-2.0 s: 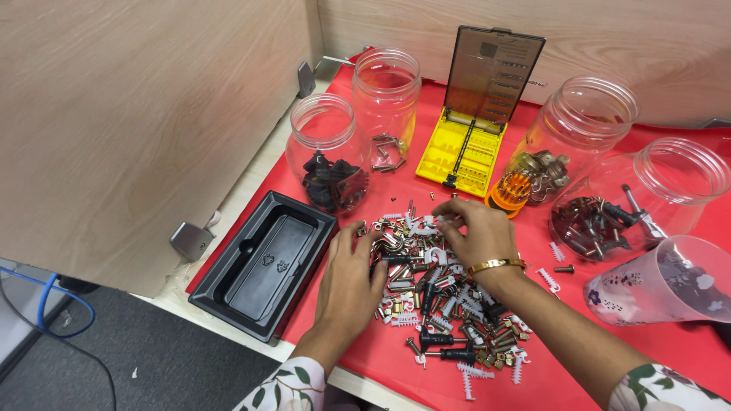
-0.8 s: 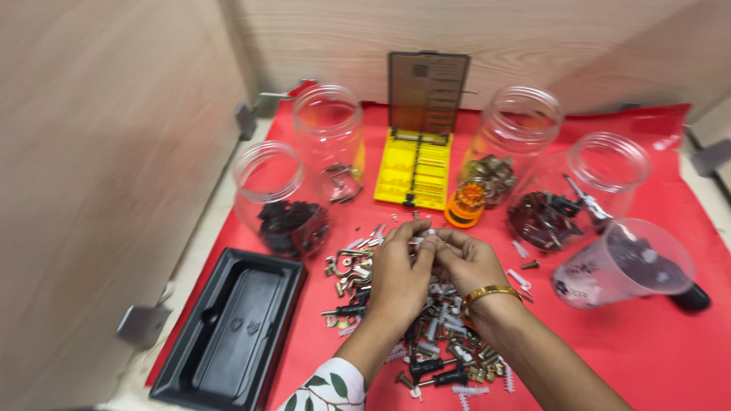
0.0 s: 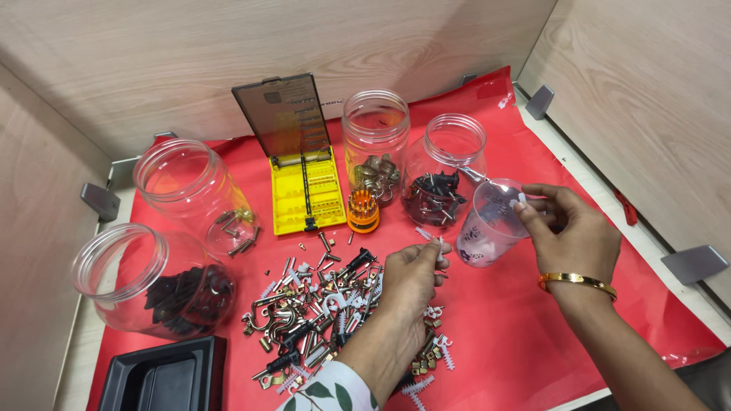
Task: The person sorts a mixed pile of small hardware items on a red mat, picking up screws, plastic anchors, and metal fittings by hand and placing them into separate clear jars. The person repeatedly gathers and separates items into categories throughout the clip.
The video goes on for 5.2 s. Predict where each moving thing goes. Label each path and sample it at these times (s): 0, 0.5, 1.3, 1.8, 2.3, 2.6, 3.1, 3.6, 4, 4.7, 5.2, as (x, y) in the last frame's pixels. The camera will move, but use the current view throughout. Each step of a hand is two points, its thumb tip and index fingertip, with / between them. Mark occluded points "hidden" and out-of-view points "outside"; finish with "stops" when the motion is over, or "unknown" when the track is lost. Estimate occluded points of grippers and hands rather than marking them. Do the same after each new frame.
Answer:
white plastic anchor: hidden (448, 239) (502, 195) hidden hidden hidden hidden hidden hidden hidden hidden
white plastic anchor: hidden hidden (416, 235) (450, 225) (506, 187) hidden hidden hidden hidden hidden hidden
white plastic anchor: hidden hidden hidden (452, 249) (448, 249) (446, 248) (486, 188) (507, 195) hidden hidden hidden
white plastic anchor: (424, 233) (424, 233) (424, 233) (424, 233) (424, 233) (424, 233) (424, 233) (424, 233) (424, 233) (415, 236) (409, 238)
left hand: (438, 241)/(451, 250) (446, 231)/(459, 239) (431, 228)/(430, 223) (446, 225)/(442, 214) (443, 262)/(435, 243) (436, 249)/(433, 231) (477, 184)/(463, 179) (458, 192)/(449, 187) (361, 265)/(355, 260) (355, 380)/(349, 339) (379, 390)/(367, 354)
right hand: (520, 207)/(531, 191) (513, 199)/(518, 185) (515, 187)/(510, 175) (479, 209)/(472, 194) (518, 186)/(515, 179) (516, 187)/(515, 179) (490, 206)/(487, 187) (506, 201)/(515, 190) (486, 230)/(483, 217) (422, 236)/(412, 224) (423, 242)/(415, 229)

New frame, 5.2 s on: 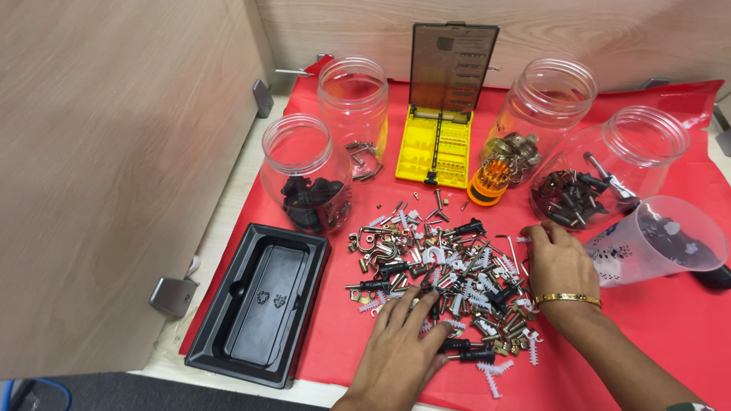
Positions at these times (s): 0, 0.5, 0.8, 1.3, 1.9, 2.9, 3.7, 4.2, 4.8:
small bunch of white plastic anchors: hidden hidden hidden hidden hidden hidden hidden (492, 271) (475, 266)
white plastic anchor: (523, 239) (519, 260) (489, 256) hidden hidden hidden hidden hidden hidden
left hand: (445, 363)/(446, 326) (440, 318)/(439, 302) (414, 288)/(413, 272) (443, 298)/(448, 277) (477, 349)/(480, 297) (457, 304)/(446, 292) (425, 283)/(416, 281) (417, 266)/(415, 277) (396, 225)/(391, 239)
right hand: (534, 248)/(529, 234) (521, 264)/(523, 256) (491, 262)/(497, 249) (476, 277)/(473, 268) (554, 292)/(550, 279) (486, 307)/(485, 289) (459, 314)/(457, 298) (500, 265)/(492, 260) (448, 270)/(465, 259)

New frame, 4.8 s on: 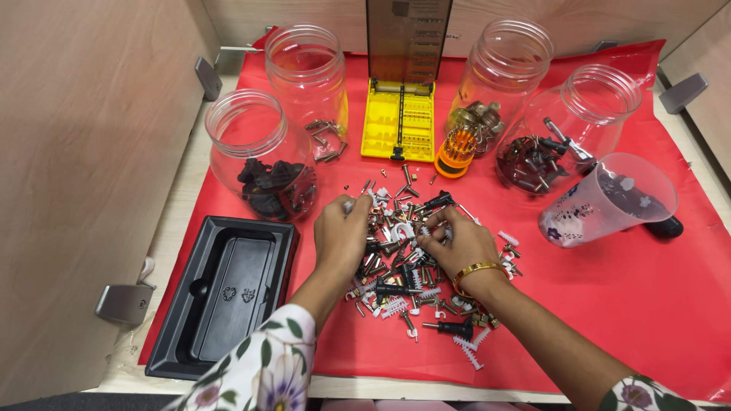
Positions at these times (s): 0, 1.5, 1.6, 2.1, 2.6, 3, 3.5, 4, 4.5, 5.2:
bunch of white plastic anchors: hidden (356, 196) (360, 198) (362, 199) (363, 199) (413, 220) (441, 241) (491, 237) (545, 220) (547, 204)
small bunch of white plastic anchors: (445, 234) (500, 235) (501, 234) (478, 234) (487, 231) (495, 223) (492, 220) hidden hidden hidden
white plastic anchor: hidden hidden hidden hidden hidden hidden (465, 202) (534, 186) (646, 178) hidden
left hand: (363, 200)/(359, 215) (345, 177)/(351, 181) (357, 175)/(355, 179) (372, 200)/(353, 200) (351, 176)/(363, 179) (408, 183)/(426, 190) (432, 210)/(453, 217) (489, 206)/(508, 207) (526, 174)/(565, 198) (524, 160)/(562, 190)
right hand: (420, 241)/(435, 228) (500, 215)/(502, 211) (502, 214)/(502, 206) (466, 234)/(479, 226) (470, 233)/(487, 223) (475, 225)/(486, 213) (471, 215)/(476, 205) (535, 196)/(542, 187) (646, 184)/(659, 168) (583, 218)/(590, 196)

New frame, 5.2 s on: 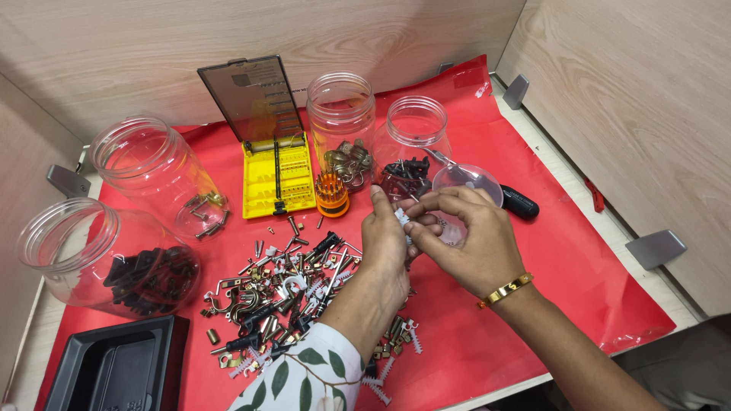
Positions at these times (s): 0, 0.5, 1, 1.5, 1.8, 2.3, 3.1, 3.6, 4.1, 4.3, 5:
white plastic anchor: hidden hidden hidden (417, 208) (465, 189) hidden hidden hidden hidden hidden hidden
left hand: (370, 187)/(414, 204) (368, 195)/(405, 210) (374, 184)/(412, 202) (377, 189)/(415, 204) (372, 194)/(411, 207) (356, 205)/(394, 196) (375, 200)/(396, 193) (381, 201)/(398, 195) (397, 173)/(409, 169) (419, 154)/(428, 158) (436, 149)/(454, 182)
right hand: (412, 231)/(416, 209) (436, 210)/(444, 204) (419, 218)/(420, 195) (433, 202)/(439, 194) (472, 185)/(480, 185) (403, 243)/(413, 217) (454, 198)/(464, 183) (405, 229)/(407, 208) (468, 191)/(471, 183) (468, 197)/(472, 185) (451, 195)/(450, 174)

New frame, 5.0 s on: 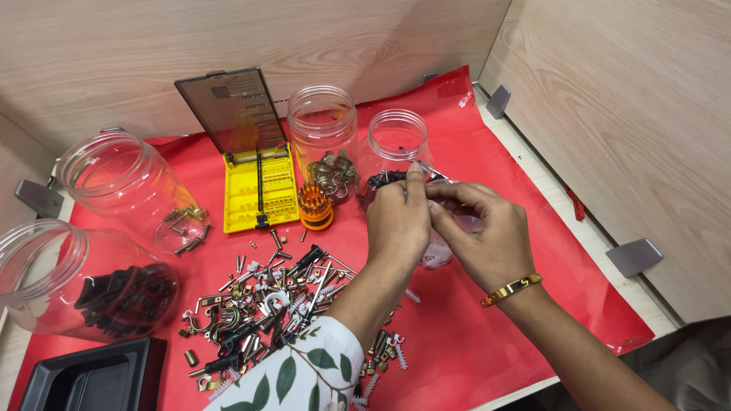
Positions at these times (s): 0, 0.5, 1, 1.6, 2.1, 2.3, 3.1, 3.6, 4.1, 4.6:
left hand: (416, 165)/(436, 195) (430, 168)/(443, 204) (412, 189)/(414, 204) (419, 188)/(421, 190) (427, 197)/(436, 186) (436, 193)/(441, 174) (428, 194)/(436, 177) (439, 200)/(451, 160) (429, 202)/(445, 150) (449, 167)/(460, 147)
right hand: (432, 210)/(431, 189) (443, 199)/(444, 180) (446, 201)/(445, 190) (449, 202)/(447, 187) (452, 210)/(452, 186) (450, 218)/(445, 188) (468, 201)/(473, 196) (448, 216)/(445, 185) (471, 203)/(472, 187) (453, 206)/(455, 185)

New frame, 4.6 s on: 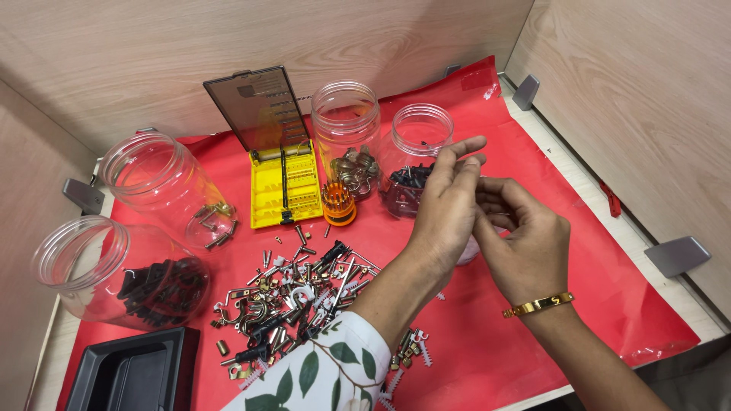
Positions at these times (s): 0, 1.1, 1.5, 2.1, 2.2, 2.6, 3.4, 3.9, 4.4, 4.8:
pile of mixed hardware: (308, 308) (306, 314) (303, 301) stops
black cam bolt with metal pin: hidden (341, 375) (336, 357) (342, 345) stops
left hand: (469, 164)/(481, 143) (338, 341)/(319, 290) (326, 325)/(313, 279) (316, 316)/(305, 273) (314, 317)/(303, 274) (323, 320)/(306, 275) (427, 199)/(400, 123) (356, 235)/(339, 179) (294, 362)/(232, 316) (296, 365)/(224, 324)
right hand: (473, 204)/(476, 183) (346, 359)/(340, 298) (340, 331)/(328, 286) (358, 294)/(349, 259) (360, 291)/(349, 259) (349, 254)/(347, 247) (416, 125)/(412, 116) (411, 126)/(403, 118) (345, 310)/(356, 248) (344, 363)/(360, 289)

